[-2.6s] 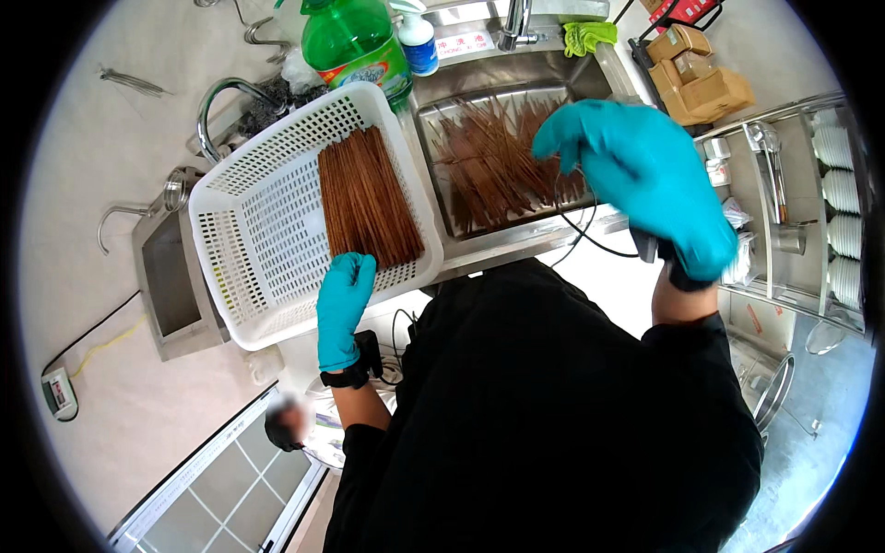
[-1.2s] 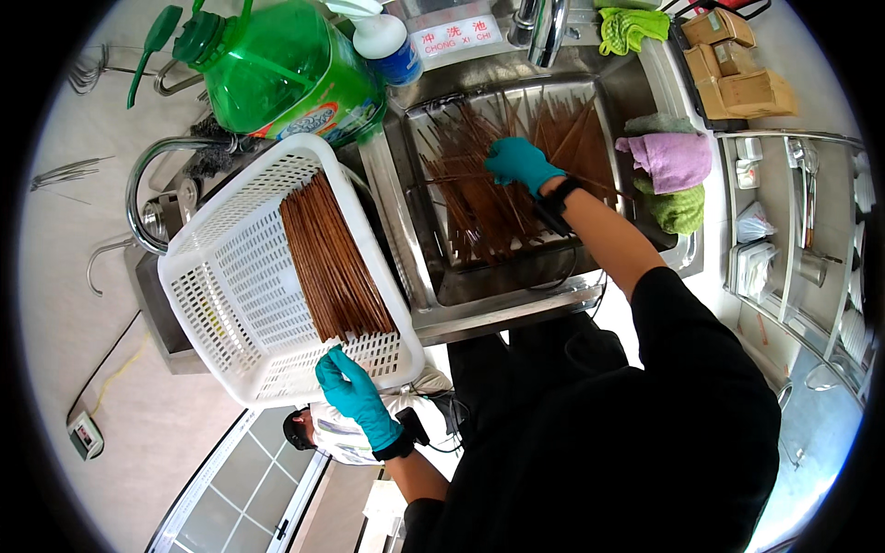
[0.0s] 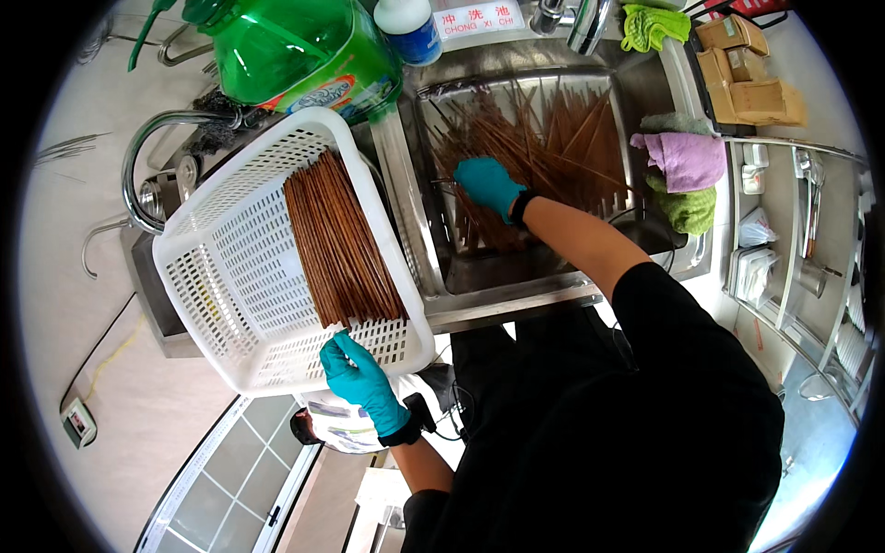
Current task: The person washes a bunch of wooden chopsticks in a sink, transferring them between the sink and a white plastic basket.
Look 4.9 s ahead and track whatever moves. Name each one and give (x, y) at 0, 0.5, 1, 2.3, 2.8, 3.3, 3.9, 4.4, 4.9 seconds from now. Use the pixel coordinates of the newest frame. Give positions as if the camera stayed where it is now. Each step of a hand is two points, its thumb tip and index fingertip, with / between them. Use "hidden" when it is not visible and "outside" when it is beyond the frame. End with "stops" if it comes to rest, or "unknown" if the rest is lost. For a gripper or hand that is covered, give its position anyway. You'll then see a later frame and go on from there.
bundle of brown wooden chopsticks: hidden hidden hidden hidden hidden (527, 178) (520, 167) (507, 175) (516, 168)
right hand: (469, 176)/(469, 176) (481, 182)/(482, 179) (532, 171)/(516, 158) (487, 163)/(483, 151) (560, 120)/(554, 110) (586, 174)/(583, 160) (523, 168)/(537, 134) (506, 192)/(514, 163) (511, 172)/(516, 145)

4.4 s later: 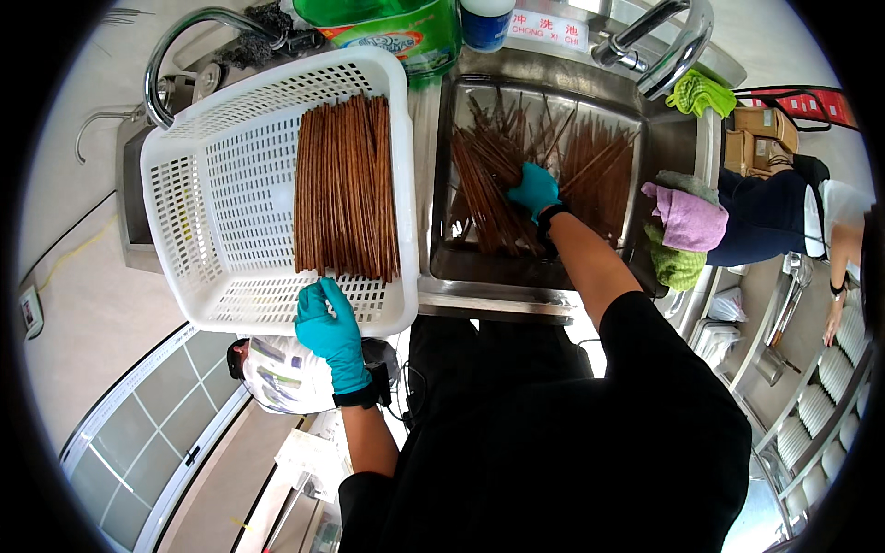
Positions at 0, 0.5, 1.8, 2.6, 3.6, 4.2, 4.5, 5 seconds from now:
white perforated plastic basket: (282, 194) (282, 194) (245, 153) (258, 157) (231, 184) stops
bundle of brown wooden chopsticks: (514, 180) (526, 175) (594, 176) (627, 171) (654, 184) (576, 136) (605, 130) (405, 73)
left hand: (327, 284)/(330, 297) (331, 284)/(331, 298) (234, 258)/(232, 252) (228, 263)/(232, 250) (588, 272)/(593, 173) (564, 181)/(572, 150) (583, 193)/(587, 155) (568, 159)/(568, 155)
right hand: (510, 195)/(525, 171) (522, 178)/(533, 155) (586, 156)/(589, 148) (624, 145)/(626, 139) (611, 193)/(615, 168) (545, 193)/(582, 132) (552, 188)/(562, 137) (609, 181)/(571, 156)

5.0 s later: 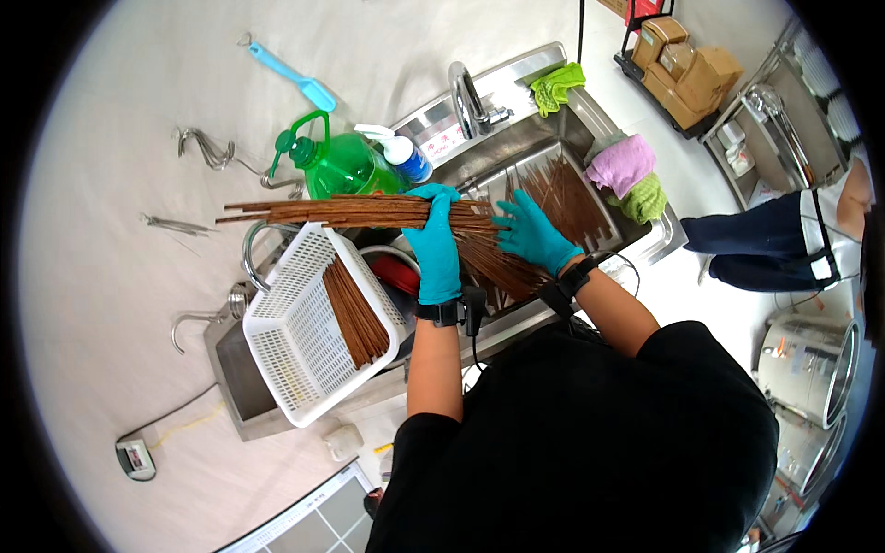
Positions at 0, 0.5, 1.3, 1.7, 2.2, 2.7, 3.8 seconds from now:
bundle of brown wooden chopsticks: (380, 212) (431, 214) (460, 229) (497, 242) (404, 212) (428, 204) (405, 211)
left hand: (447, 194)/(444, 193) (478, 204)/(455, 179) (496, 204)/(498, 191) (516, 222)/(513, 209) (437, 192)/(432, 179) (370, 193)/(396, 163) (444, 205)/(451, 204)
right hand: (521, 191)/(498, 198) (500, 203)/(482, 207) (497, 208)/(481, 208) (498, 197)/(482, 202) (488, 206)/(471, 206) (494, 203)/(480, 206) (490, 204)/(469, 207)

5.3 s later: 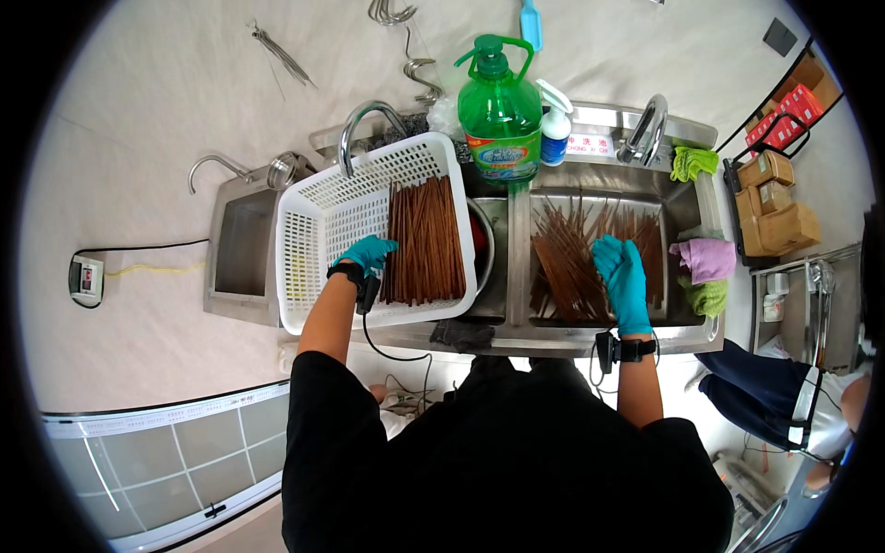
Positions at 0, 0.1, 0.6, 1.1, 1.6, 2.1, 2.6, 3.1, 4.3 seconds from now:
left hand: (396, 247)/(391, 249) (391, 245)/(385, 245) (392, 243)/(370, 238) (397, 229)/(378, 229) (416, 248)/(399, 242) (403, 249)/(390, 233) (413, 251)/(400, 238) (434, 292)/(430, 290) (432, 301)/(435, 300)
right hand: (629, 244)/(608, 239) (629, 242)/(607, 238) (653, 246)/(633, 242) (651, 250)/(631, 248) (642, 248)/(621, 244) (639, 245)/(618, 242) (656, 240)/(636, 237) (628, 248)/(627, 254) (576, 241)/(584, 242)

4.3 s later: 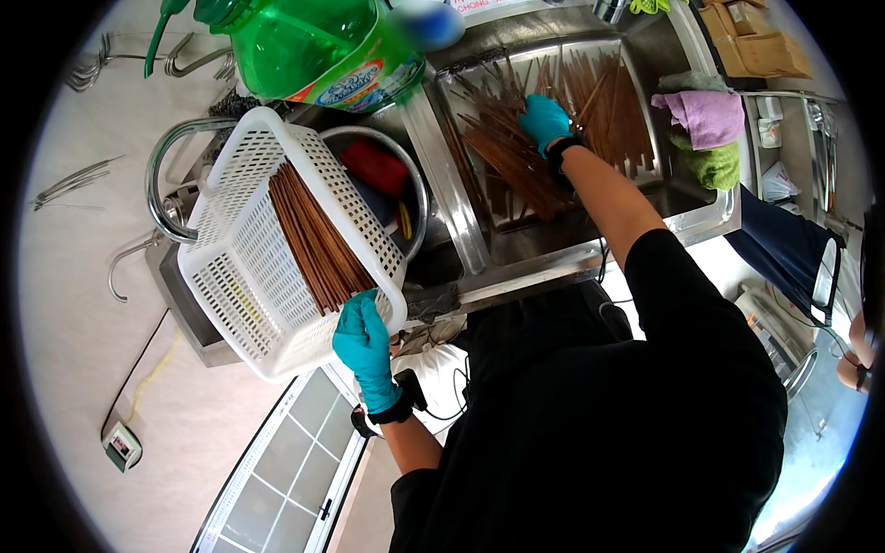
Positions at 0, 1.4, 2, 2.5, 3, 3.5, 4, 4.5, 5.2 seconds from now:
bundle of brown wooden chopsticks: (523, 155) (548, 125) (499, 161) (514, 136) (427, 165) (442, 144) (445, 131) (357, 172) (478, 179)
left hand: (367, 306)/(371, 298) (373, 295)/(369, 290) (372, 296)/(370, 292) (407, 296)/(375, 280) (445, 126)/(451, 124) (471, 128)/(434, 63) (511, 138)/(495, 85) (313, 145)/(326, 116) (332, 303)/(387, 169)
right hand: (522, 114)/(532, 110) (527, 102)/(532, 109) (489, 166)/(491, 162) (506, 158)/(507, 143) (488, 184)/(490, 122) (583, 109)/(537, 99) (560, 111)/(523, 107) (572, 115)/(525, 113) (537, 127)/(519, 121)

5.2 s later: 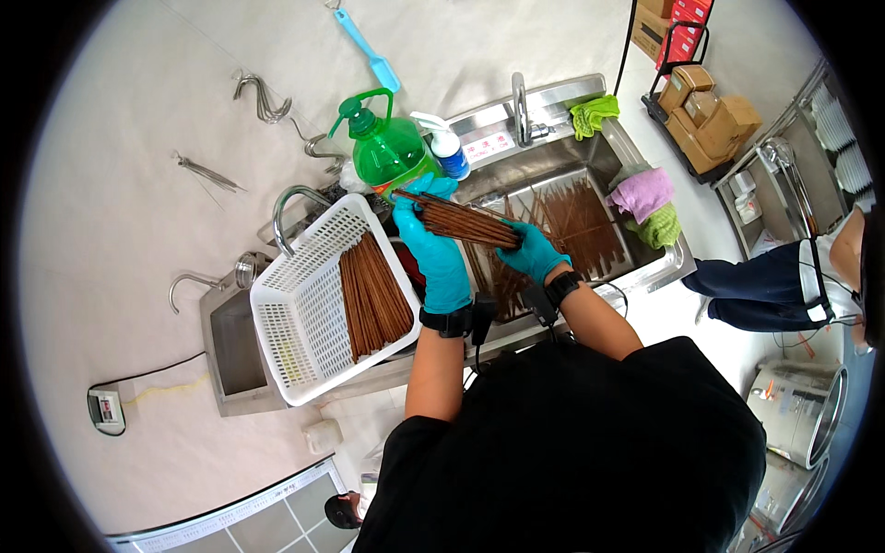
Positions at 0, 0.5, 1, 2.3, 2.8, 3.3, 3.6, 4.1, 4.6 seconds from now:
bundle of brown wooden chopsticks: (466, 223) (477, 227) (468, 229) (253, 278) (303, 322) (355, 297) (363, 299) hidden hidden
left hand: (401, 212)/(426, 183) (408, 206)/(429, 214) (372, 222)/(431, 198) (254, 249)/(259, 240) (306, 311)/(306, 313) (365, 290)/(367, 300) (360, 285)/(360, 296) (380, 281)/(374, 301) (378, 284)/(375, 298)
right hand: (515, 223)/(503, 221) (535, 208)/(521, 210) (516, 210)/(504, 213) (525, 196)/(501, 194) (520, 210)/(502, 211) (514, 230)/(499, 229) (516, 225)/(502, 224) (510, 234)/(494, 235) (510, 238)/(496, 239)

